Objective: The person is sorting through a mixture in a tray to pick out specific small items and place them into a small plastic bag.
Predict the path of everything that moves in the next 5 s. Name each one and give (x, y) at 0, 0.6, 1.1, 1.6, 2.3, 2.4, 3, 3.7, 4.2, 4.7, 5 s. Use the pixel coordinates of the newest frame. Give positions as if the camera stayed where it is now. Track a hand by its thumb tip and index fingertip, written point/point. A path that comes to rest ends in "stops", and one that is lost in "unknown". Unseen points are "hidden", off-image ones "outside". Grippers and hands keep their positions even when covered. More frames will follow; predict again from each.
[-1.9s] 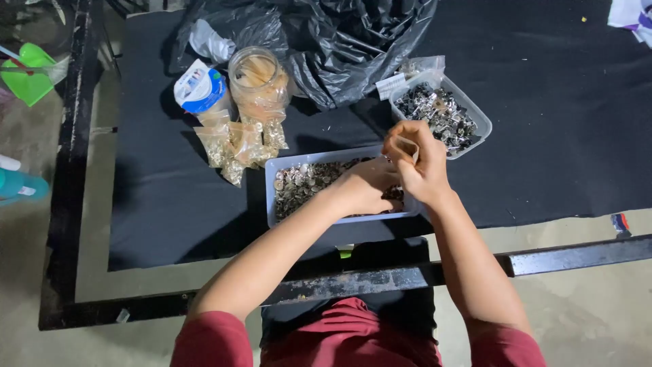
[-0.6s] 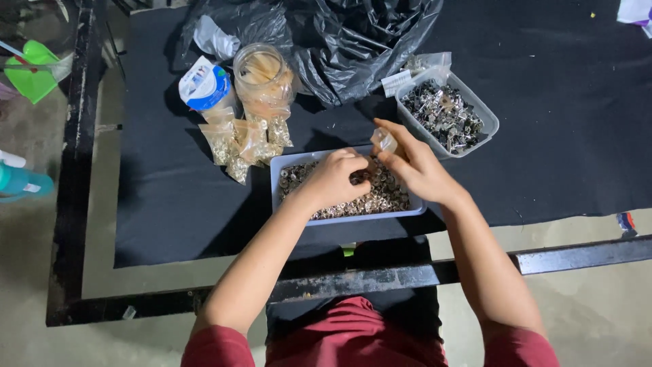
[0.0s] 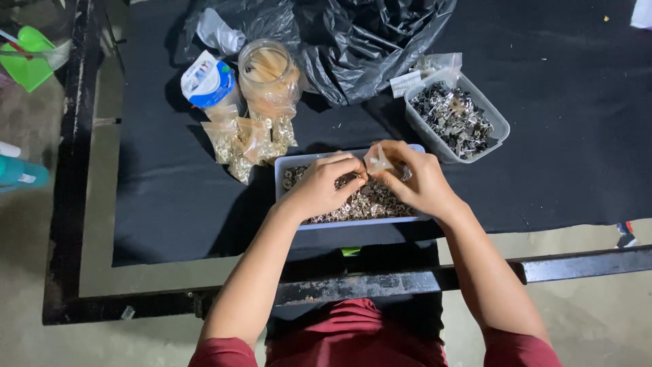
small translucent plastic bag: (385, 163) (451, 137) (437, 152) (386, 168) (422, 158) (429, 156) (415, 164) (412, 166) (374, 176) (385, 166) (395, 156)
left hand: (364, 181)/(367, 177) (378, 181)/(386, 173) (388, 182)/(395, 171) (358, 167)/(363, 158) (360, 175)/(367, 170) (367, 172)/(379, 171) (395, 178)/(403, 163) (385, 193)/(380, 192) (342, 186)/(350, 174) (347, 182)/(350, 176) (347, 182)/(351, 178)
right hand: (376, 176)/(376, 149) (444, 141)/(438, 124) (419, 161)/(426, 130) (374, 188)/(383, 151) (400, 154)/(417, 138) (409, 148)/(423, 137) (393, 163)/(409, 142) (392, 163)/(408, 144) (364, 185)/(367, 165) (366, 169)/(375, 164) (385, 161)/(391, 137)

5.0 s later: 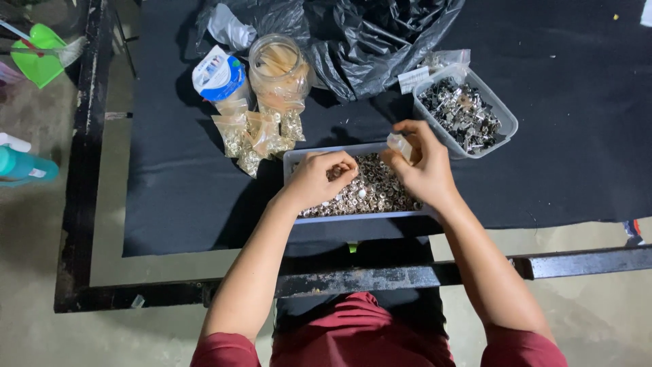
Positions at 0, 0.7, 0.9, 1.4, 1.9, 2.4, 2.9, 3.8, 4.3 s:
small translucent plastic bag: (401, 148) (411, 149) (387, 163) (386, 171) (377, 189) (389, 164) (402, 170) (373, 186) (389, 174)
left hand: (353, 174)/(357, 170) (356, 170)/(356, 169) (354, 168)/(353, 170) (351, 160)/(344, 171) (343, 159)/(345, 160) (345, 179)/(351, 169) (351, 175)/(351, 171) (346, 178)/(352, 171) (323, 183)/(319, 184)
right hand: (392, 154)/(397, 129) (408, 150)/(401, 135) (374, 173)/(376, 146) (372, 175)/(372, 172) (370, 196)/(363, 181) (387, 183)/(375, 143) (403, 152)/(392, 112) (365, 198)/(361, 178) (381, 189)/(379, 159)

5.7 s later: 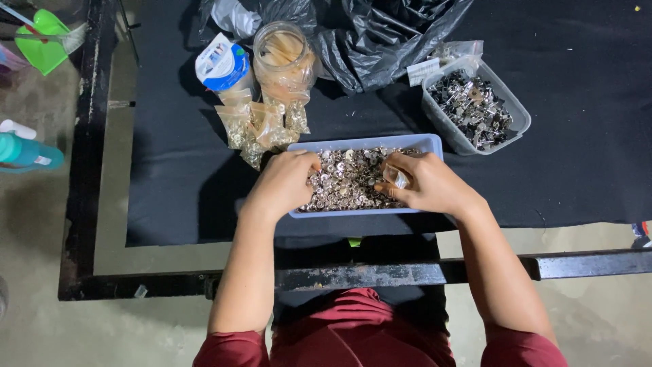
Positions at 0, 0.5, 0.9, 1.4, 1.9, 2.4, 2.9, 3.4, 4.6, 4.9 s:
small translucent plastic bag: (397, 176) (398, 177) (395, 176) (395, 176) (399, 184) (384, 188) (380, 197) (400, 170) stops
handful of small metal snap pieces: hidden hidden hidden hidden (330, 176) (329, 174) (328, 173) (328, 170) (350, 178) (349, 175)
left hand: (307, 184)/(316, 172) (327, 160)/(336, 159) (304, 183)/(307, 183) (316, 182)/(317, 186) (342, 188)/(345, 169) (353, 192)/(364, 164) (341, 187)/(345, 160) (331, 179)/(334, 170) (359, 176)/(369, 170) (360, 177)/(368, 167)
right hand: (381, 192)/(384, 174) (381, 189)/(380, 171) (380, 188)/(380, 170) (379, 190)/(378, 172) (381, 198)/(382, 179) (381, 196)/(380, 177) (372, 199)/(365, 188) (380, 165)/(382, 164) (378, 183)/(385, 154) (376, 175)/(381, 170)

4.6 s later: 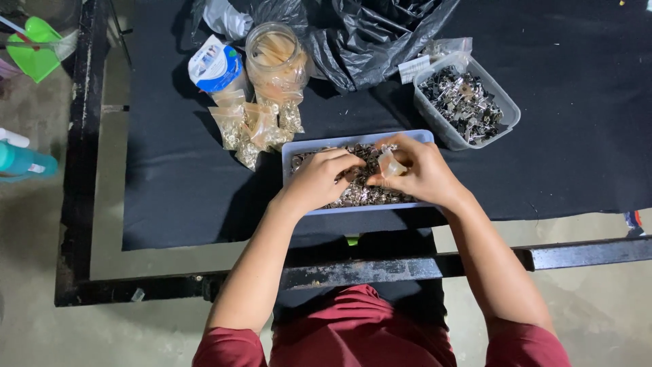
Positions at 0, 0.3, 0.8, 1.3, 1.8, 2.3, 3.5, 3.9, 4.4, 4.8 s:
small translucent plastic bag: (391, 163) (391, 164) (391, 155) (382, 173) (383, 166) (377, 170) (383, 181) (385, 186) (360, 164) (340, 200)
left hand: (353, 173)/(363, 166) (355, 173)/(362, 163) (359, 169)/(365, 159) (373, 172)/(380, 160) (371, 165)/(377, 162) (372, 174)/(374, 164) (373, 183)/(380, 182) (388, 186)/(391, 186) (359, 159)/(367, 146) (357, 198)/(361, 188)
right hand: (373, 178)/(378, 150) (370, 170)/(375, 166) (374, 172)/(374, 151) (366, 195)/(370, 167) (365, 188)/(373, 160) (364, 193)/(381, 168) (381, 194)/(387, 181) (383, 192)/(388, 195) (365, 198)/(364, 168) (411, 235)/(406, 207)

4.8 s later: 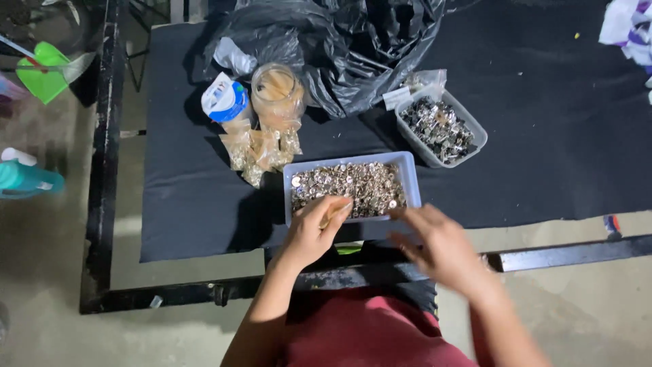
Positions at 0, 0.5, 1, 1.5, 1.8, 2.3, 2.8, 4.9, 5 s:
small translucent plastic bag: (334, 213) (339, 179) (346, 183) (349, 185) (350, 187) (348, 180) (355, 186) (349, 187) (347, 190)
left hand: (348, 212)/(351, 203) (350, 176)/(349, 175) (356, 184)/(361, 181) (364, 192)/(364, 180) (361, 191)/(360, 183) (357, 187)/(348, 188) (361, 196)/(360, 190) (358, 195)/(362, 179) (356, 196)/(360, 180)
right hand: (393, 241)/(388, 218) (393, 200)/(396, 182) (397, 220)/(420, 189) (412, 266)/(405, 246) (417, 259)/(405, 254) (362, 194)/(365, 179) (368, 197)/(369, 190) unknown

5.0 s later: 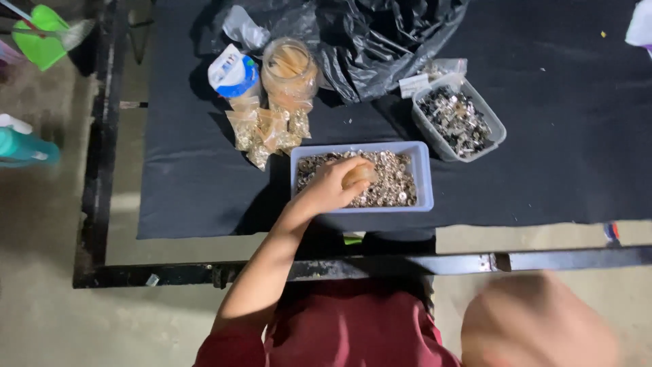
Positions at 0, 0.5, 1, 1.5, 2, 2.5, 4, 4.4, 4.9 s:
small translucent plastic bag: (358, 175) (361, 169) (357, 174) (373, 185) (398, 187) (383, 179) (342, 167) stops
left hand: (367, 182)/(371, 165) (358, 183)/(371, 167) (366, 187)/(369, 168) (387, 192)/(390, 178) (95, 89)/(96, 93) (357, 188)/(354, 156) (356, 179)/(356, 158) (352, 182)/(354, 152) (354, 177)/(355, 162)
right hand: (525, 308)/(530, 297) (389, 210)/(376, 189) (419, 199)/(435, 169) (379, 203)/(390, 162) (400, 190)/(396, 187) (383, 187)/(389, 185) (364, 186)/(365, 167) (366, 180)/(364, 170) (363, 189)/(359, 171)

